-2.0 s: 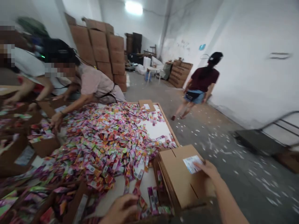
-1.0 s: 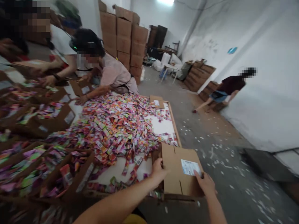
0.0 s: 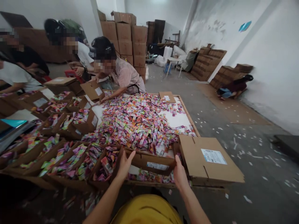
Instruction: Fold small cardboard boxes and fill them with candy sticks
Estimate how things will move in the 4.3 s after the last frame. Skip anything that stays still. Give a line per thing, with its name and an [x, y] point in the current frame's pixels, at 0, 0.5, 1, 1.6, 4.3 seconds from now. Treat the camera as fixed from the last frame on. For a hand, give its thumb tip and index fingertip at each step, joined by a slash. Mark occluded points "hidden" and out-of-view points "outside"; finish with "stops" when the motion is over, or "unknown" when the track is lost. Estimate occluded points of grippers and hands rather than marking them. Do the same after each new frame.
small brown cardboard box with white label: [153, 167] [146, 168] [148, 168] [146, 171] [126, 166]

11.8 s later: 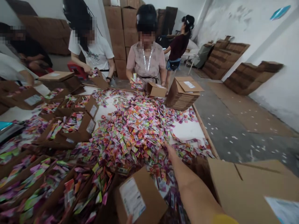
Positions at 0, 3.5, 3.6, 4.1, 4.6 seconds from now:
small brown cardboard box with white label: [140, 198] [118, 210] [106, 209] [52, 214] hidden
small brown cardboard box with white label: [255, 193] [255, 193] [255, 193] [255, 193] [263, 215]

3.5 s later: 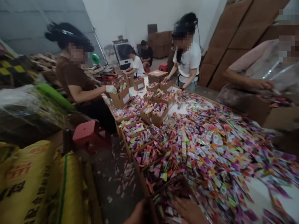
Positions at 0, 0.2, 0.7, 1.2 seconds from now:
small brown cardboard box with white label: [171, 201] [162, 189] [147, 161] hidden
right hand: [187, 210]/[173, 202] [172, 190]/[162, 186] [157, 167]/[152, 158] unknown

